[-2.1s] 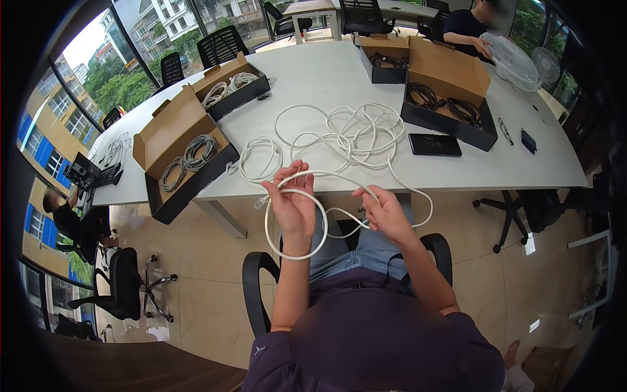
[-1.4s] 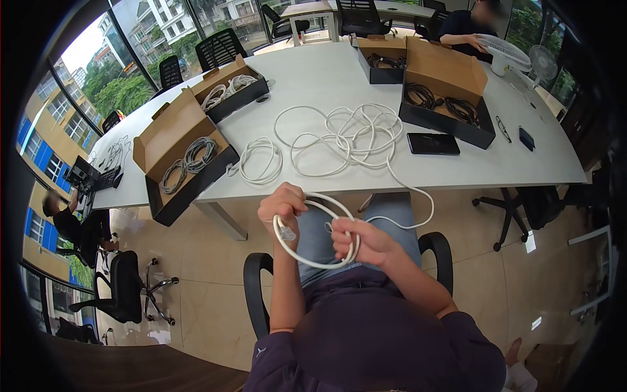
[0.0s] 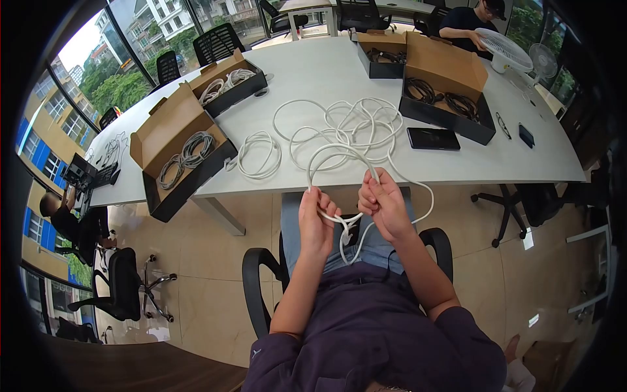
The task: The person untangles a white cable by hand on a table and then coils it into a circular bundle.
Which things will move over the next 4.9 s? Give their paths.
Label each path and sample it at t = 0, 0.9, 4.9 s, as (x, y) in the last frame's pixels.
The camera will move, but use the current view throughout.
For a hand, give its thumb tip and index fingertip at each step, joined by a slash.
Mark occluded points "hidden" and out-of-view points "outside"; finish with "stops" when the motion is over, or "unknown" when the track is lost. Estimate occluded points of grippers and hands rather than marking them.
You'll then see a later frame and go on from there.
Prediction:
long white network cable: (345, 149) (357, 156) hidden
left hand: (314, 188)/(321, 192) (291, 198)/(312, 172) unknown
right hand: (373, 179)/(367, 181) (420, 165)/(414, 190) unknown

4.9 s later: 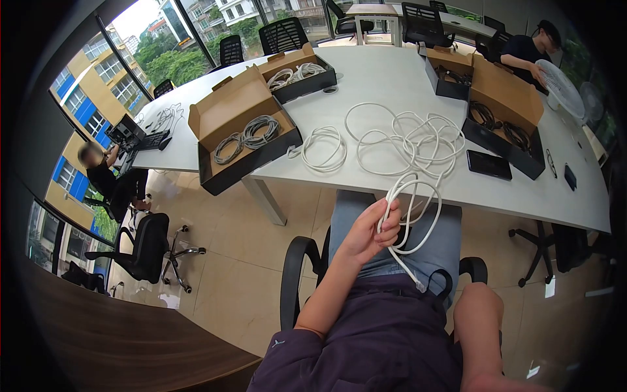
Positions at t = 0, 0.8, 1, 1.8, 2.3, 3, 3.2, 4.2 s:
long white network cable: hidden (412, 173) (420, 180) (417, 203) (422, 196) (428, 224) (422, 201) (366, 141)

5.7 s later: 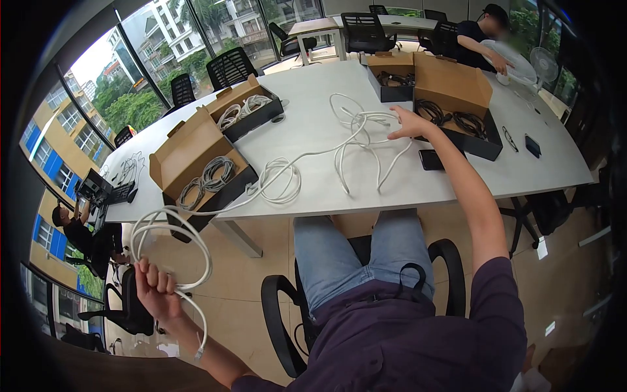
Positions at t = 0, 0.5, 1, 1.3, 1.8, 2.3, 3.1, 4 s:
long white network cable: (284, 165) (288, 186) (301, 206) (293, 228) (240, 186) (257, 172) (279, 193) (293, 183)
left hand: (134, 264)/(143, 272) (200, 228)/(213, 237) (264, 231)/(283, 234) (258, 256)/(274, 264) (179, 238)/(188, 237) (210, 221)/(220, 220) (228, 220)/(240, 217) (230, 213)/(241, 213)
right hand: (390, 137)/(393, 109) (379, 139)/(379, 136) (334, 180)/(327, 156) (301, 207)/(294, 190) (309, 186)/(302, 186) (341, 181)/(334, 165) (346, 207)/(343, 198) (380, 190)/(375, 180)

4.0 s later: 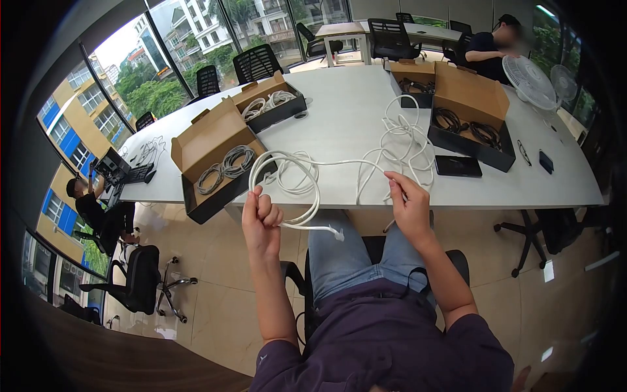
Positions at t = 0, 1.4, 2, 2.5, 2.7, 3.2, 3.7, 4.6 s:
long white network cable: (312, 169) (344, 178) (323, 193) (313, 189) (316, 171) (297, 157) (285, 172) (287, 182)
left hand: (249, 192)/(260, 193) (332, 198)/(339, 205) (237, 201)/(225, 200) (185, 196)/(198, 202) (178, 197)/(189, 209) (128, 225)/(136, 236) (112, 239)/(123, 243) (216, 174)/(244, 194)
right hand: (392, 183)/(388, 174) (363, 212)/(367, 196) (399, 178)/(401, 169) (396, 157)/(405, 168) (399, 140)/(410, 154) (397, 116)/(408, 130) (412, 107)/(408, 115) (354, 184)/(355, 194)

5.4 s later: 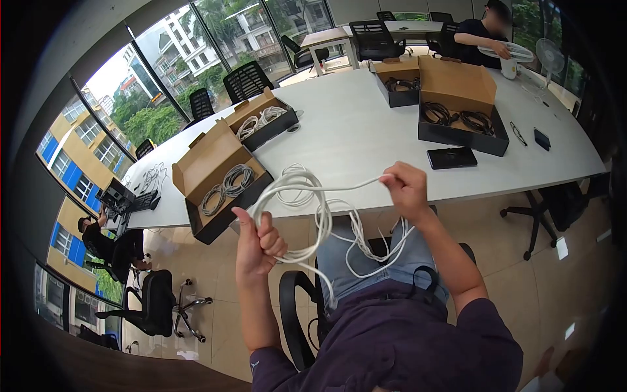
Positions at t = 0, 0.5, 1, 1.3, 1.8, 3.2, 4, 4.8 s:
long white network cable: (318, 196) (354, 208) (333, 196) (327, 196) (325, 200) (437, 289) (435, 276) (455, 262)
left hand: (234, 210)/(260, 238) (258, 206)/(279, 233) (250, 206)/(260, 222) (253, 209)/(264, 222) (331, 209)/(341, 219) (438, 258)/(421, 275) (395, 209)/(389, 228) (420, 217)/(414, 215)
right hand: (377, 175)/(383, 179) (404, 179)/(410, 183) (381, 224)/(384, 204) (385, 231)/(377, 207) (380, 254)/(364, 242) (438, 272)/(461, 259) (450, 228)/(437, 245) (460, 273)/(440, 277)

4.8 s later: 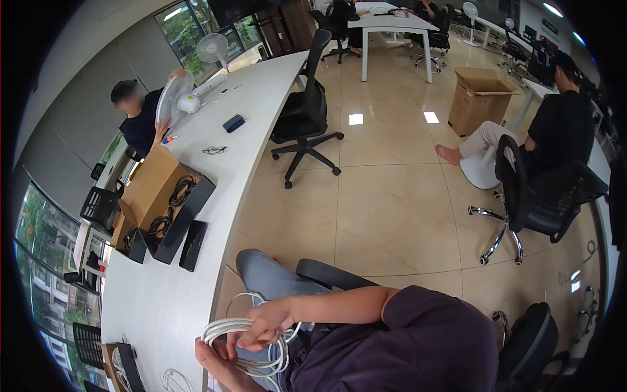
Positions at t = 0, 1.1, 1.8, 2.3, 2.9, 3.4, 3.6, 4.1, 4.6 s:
long white network cable: (245, 325) (245, 274) (235, 283) (233, 348) (258, 290) (230, 276) (231, 277) (234, 261) (235, 271)
left hand: (193, 343)/(199, 337) (275, 326)/(264, 311) (246, 335)/(244, 331) outside outside/(162, 382) (264, 322)/(239, 311) (282, 317)/(242, 311) (234, 335)/(202, 339) (268, 332)/(257, 323)
right hand: (238, 344)/(245, 353) (260, 219)/(244, 236) (251, 217)/(236, 234) (274, 181)/(259, 193) (264, 192)/(249, 205) (247, 220)/(234, 234) (244, 224)/(231, 237) (253, 209)/(242, 222) (246, 228)/(237, 239)

